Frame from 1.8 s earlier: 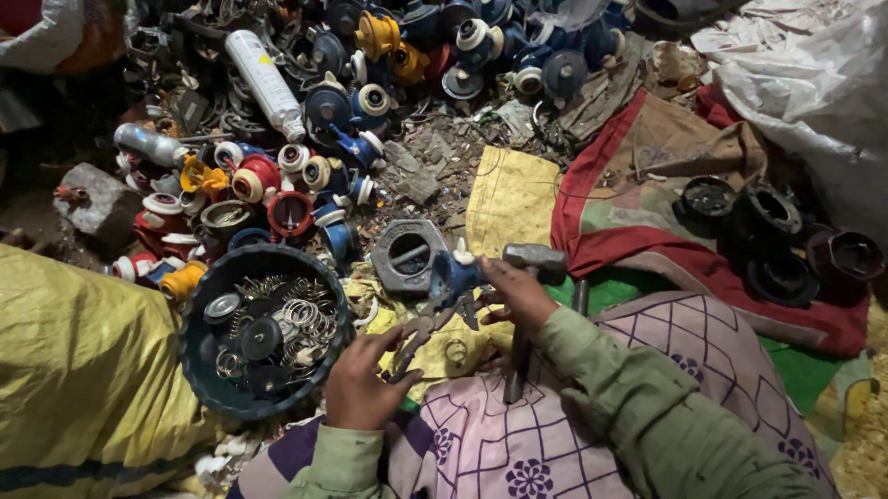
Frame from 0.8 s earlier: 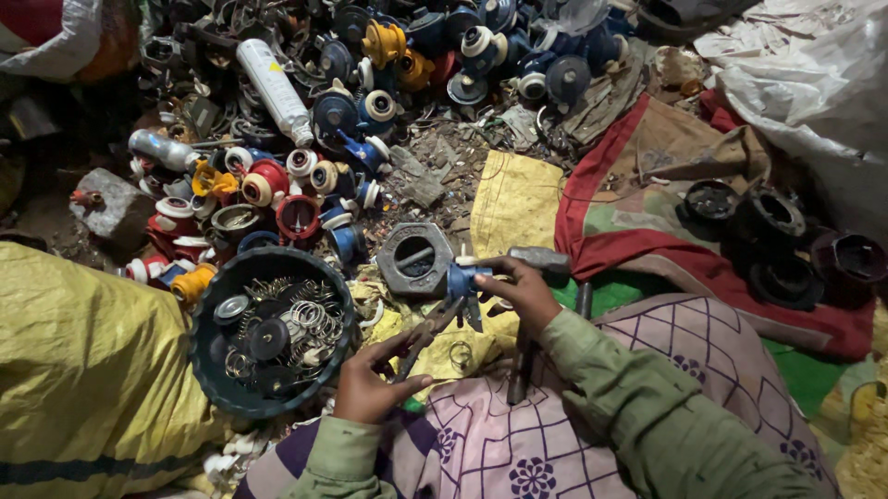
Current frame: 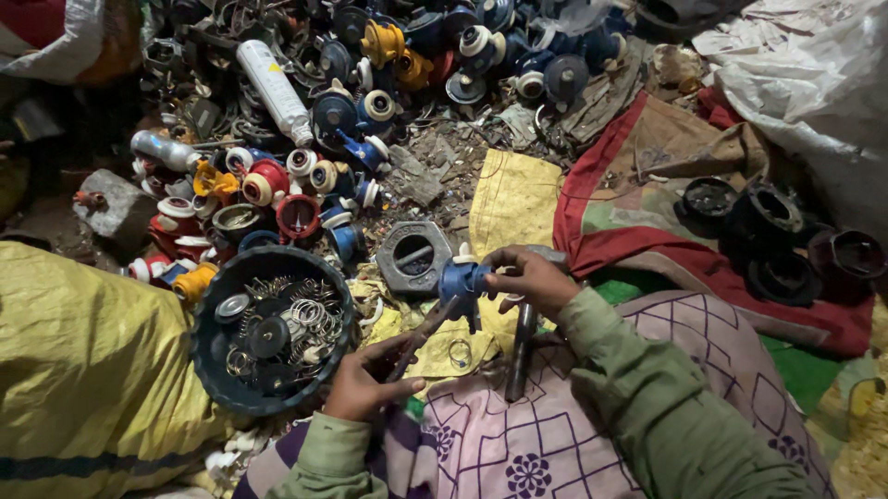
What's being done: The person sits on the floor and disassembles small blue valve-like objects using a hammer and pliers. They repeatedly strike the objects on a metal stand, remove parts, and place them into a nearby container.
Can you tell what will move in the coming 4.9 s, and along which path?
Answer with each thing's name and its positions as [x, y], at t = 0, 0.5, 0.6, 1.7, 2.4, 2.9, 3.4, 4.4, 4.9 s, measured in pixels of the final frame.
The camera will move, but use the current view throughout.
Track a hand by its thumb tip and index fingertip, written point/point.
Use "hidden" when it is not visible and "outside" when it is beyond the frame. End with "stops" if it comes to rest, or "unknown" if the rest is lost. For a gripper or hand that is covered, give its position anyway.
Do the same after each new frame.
blue valve with white knob: [462, 280] [460, 283] [459, 283] [418, 323] [415, 322] [413, 321] [419, 324] [434, 302] [444, 307]
left hand: [419, 387]/[412, 340] [418, 387]/[411, 342] [419, 387]/[410, 342] [403, 371]/[399, 362] [415, 365]/[409, 359] [418, 367]/[412, 361] [426, 374]/[416, 356] [429, 382]/[416, 341] [430, 380]/[419, 337]
right hand: [488, 280]/[483, 272] [484, 281]/[484, 278] [484, 278]/[483, 275] [471, 368]/[460, 343] [397, 333]/[376, 321] [421, 306]/[414, 303] [446, 302]/[435, 298] outside [640, 159]/[645, 155]

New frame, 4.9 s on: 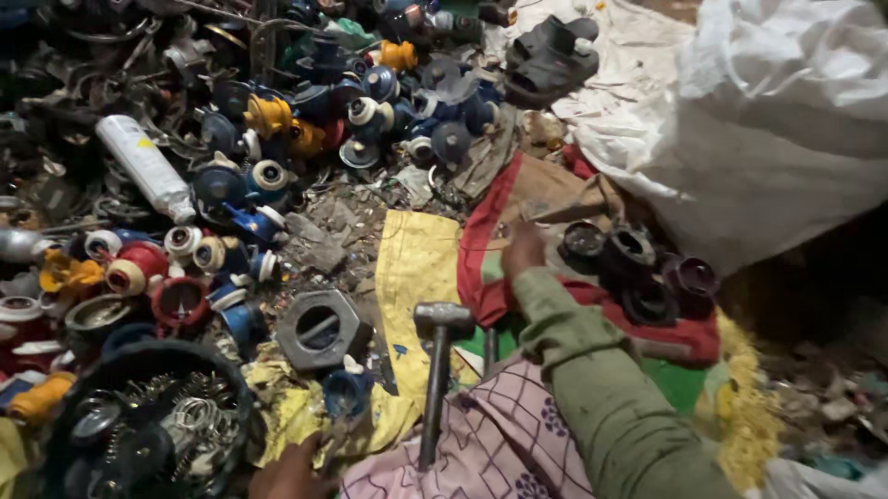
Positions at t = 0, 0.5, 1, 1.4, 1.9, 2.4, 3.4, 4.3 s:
blue valve with white knob: [346, 391] [348, 402] [341, 392] [367, 377] [380, 372] [432, 327] [278, 431] [281, 440]
metal pliers: [333, 441] [333, 462] [329, 445] [336, 414] [350, 427] [356, 458] hidden [344, 481]
black-handled screwdriver: hidden hidden hidden hidden hidden hidden [373, 376] [345, 413]
left hand: [337, 481]/[320, 431] outside/[319, 443] [330, 480]/[315, 435] [349, 462]/[331, 416] [350, 478]/[359, 447] outside/[338, 473] [230, 425]/[251, 401] [250, 437]/[248, 412]
right hand: [512, 220]/[516, 216] [533, 220]/[537, 216] [551, 226]/[562, 193] [518, 259]/[510, 267] [437, 332]/[418, 337] [436, 297]/[434, 297] [377, 384]/[384, 372] [373, 447]/[345, 425]

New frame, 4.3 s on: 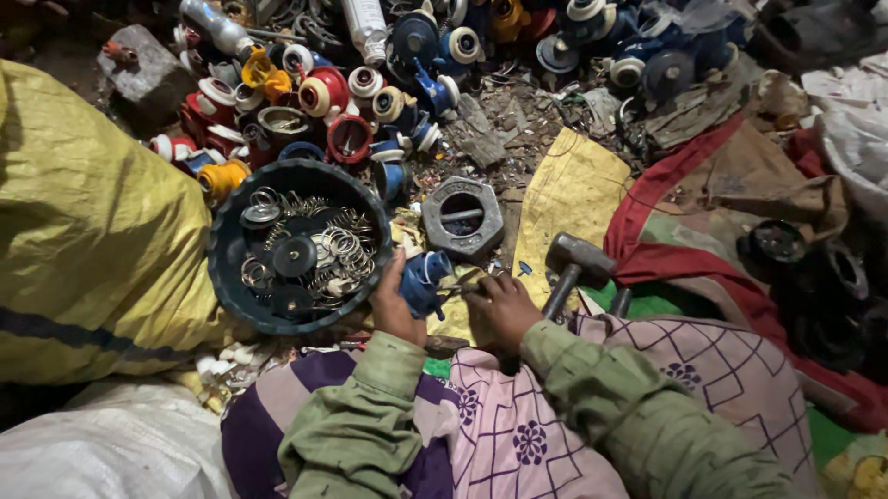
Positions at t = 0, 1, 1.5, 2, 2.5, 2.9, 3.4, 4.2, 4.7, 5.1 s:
blue valve with white knob: [423, 281] [439, 292] [447, 300] [465, 341] [436, 313] [460, 327] [452, 291] [465, 293] [441, 289] [440, 293]
black-handled screwdriver: [469, 287] [537, 269] [547, 281] [547, 320] [535, 298] [484, 388] [579, 198] [584, 251] [610, 151] [610, 151]
left hand: [403, 267]/[404, 246] [402, 253]/[465, 252] [423, 261]/[479, 262] [468, 294]/[490, 319] [434, 270]/[467, 284] [453, 276]/[477, 284] [447, 264]/[443, 261] [444, 261]/[462, 263] [409, 254]/[431, 261] [407, 256]/[430, 265]
right hand: [482, 327]/[466, 297] [539, 288]/[536, 266] [552, 299]/[542, 278] [555, 326]/[543, 319] [536, 321]/[527, 304] [484, 389]/[472, 375] [577, 216]/[555, 210] [564, 264]/[575, 251] [537, 260]/[534, 245] [523, 276]/[523, 270]

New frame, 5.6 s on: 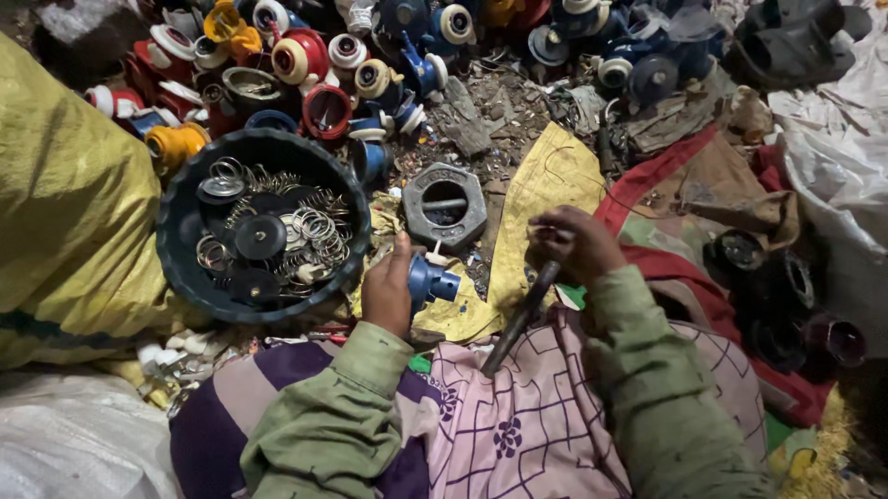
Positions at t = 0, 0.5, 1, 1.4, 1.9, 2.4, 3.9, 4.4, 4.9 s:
blue valve with white knob: [430, 281] [434, 284] [434, 284] [434, 288] [435, 290] [445, 294] [445, 289] [455, 282] [455, 293]
left hand: [399, 240]/[424, 254] [407, 242]/[428, 257] [403, 243]/[424, 255] [407, 244]/[428, 261] [410, 246]/[430, 261] [422, 253]/[438, 266] [425, 245]/[428, 266] [436, 238]/[428, 259] [436, 248]/[434, 266]
right hand: [537, 238]/[535, 227] [515, 273]/[521, 268] [509, 247]/[510, 236] [485, 261]/[484, 254] [533, 206]/[525, 209] [549, 202]/[551, 194] [571, 223]/[571, 204] [431, 139]/[402, 122] [332, 100]/[330, 77]

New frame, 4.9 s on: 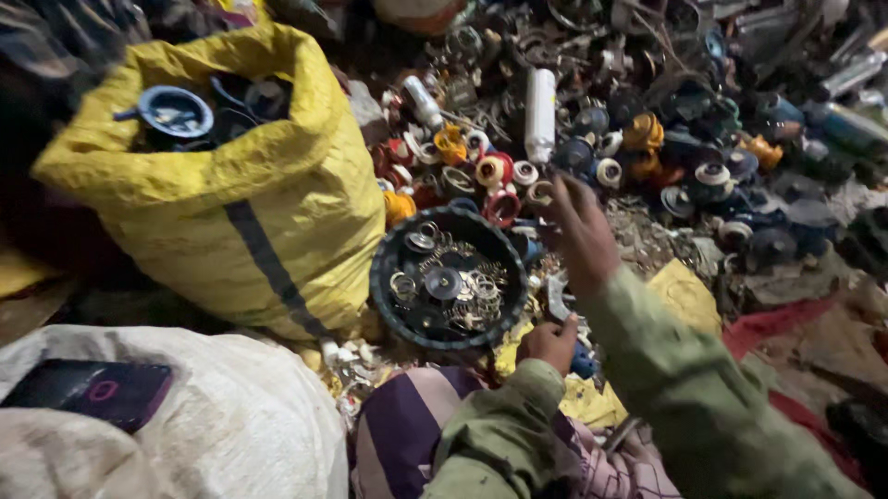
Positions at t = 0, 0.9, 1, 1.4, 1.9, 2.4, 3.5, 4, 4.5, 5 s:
blue valve with white knob: [581, 360] [599, 370] [601, 374] [598, 381] [594, 385] [589, 384] [589, 384] [594, 383] [603, 367] [607, 365]
left hand: [576, 318]/[564, 335] [598, 329]/[598, 341] [609, 338]/[600, 342] [634, 369]/[613, 354] [613, 344]/[587, 364] [593, 330]/[566, 375] [593, 332]/[569, 374] [599, 330]/[595, 374] [609, 342]/[593, 364] [616, 349]/[591, 356]
right hand: [563, 195]/[556, 182] [624, 356]/[610, 349] [620, 355]/[609, 359] [603, 373]/[596, 380] [604, 372]/[599, 371] [612, 370]/[615, 372] [613, 367]/[617, 371] [617, 366]/[615, 382] [630, 354]/[625, 385] [636, 350]/[624, 376]

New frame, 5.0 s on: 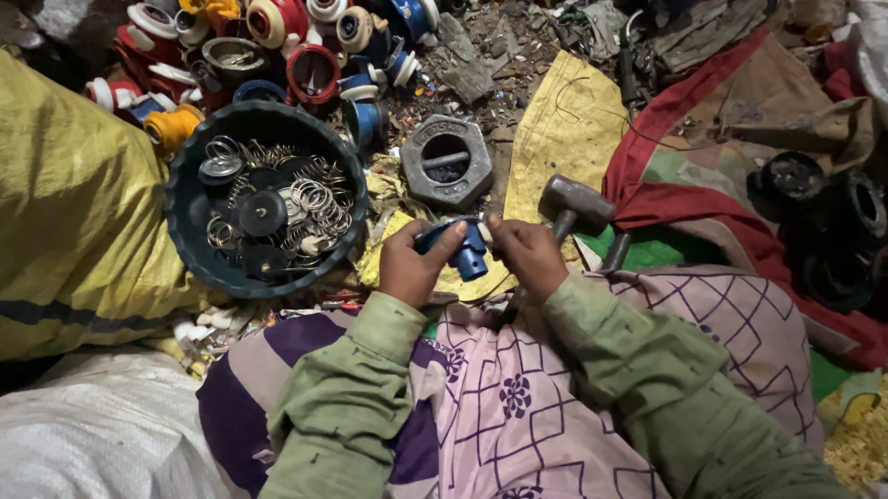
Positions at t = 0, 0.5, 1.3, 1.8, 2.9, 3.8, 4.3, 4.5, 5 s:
blue valve with white knob: [463, 247] [515, 221] [523, 212] [518, 212] [507, 212] [512, 213] [458, 213] [466, 213] [462, 219]
metal pliers: hidden [421, 301] [421, 301] [426, 297] [442, 250] [464, 249] [423, 254] [432, 257] [441, 262]
steel hammer: [562, 229] [562, 229] [562, 229] [562, 229] [562, 229] [562, 229] [543, 247] [548, 235] [551, 233]
small metal spring ring: hidden [460, 243] [404, 232] hidden hidden hidden hidden hidden hidden
left hand: [462, 230]/[444, 243] [403, 259]/[367, 263] [425, 232]/[410, 220] [416, 296]/[395, 288] [430, 314]/[433, 269] [463, 292]/[441, 261] [405, 288]/[397, 267] [425, 298]/[406, 272] [432, 292]/[409, 277]
right hand: [494, 216]/[494, 247] [547, 185]/[525, 199] [560, 188]/[544, 187] [551, 188]/[536, 194] [508, 198]/[523, 203] [528, 181]/[517, 198] [595, 198]/[611, 195] [562, 223]/[579, 228] [551, 231]/[566, 233]

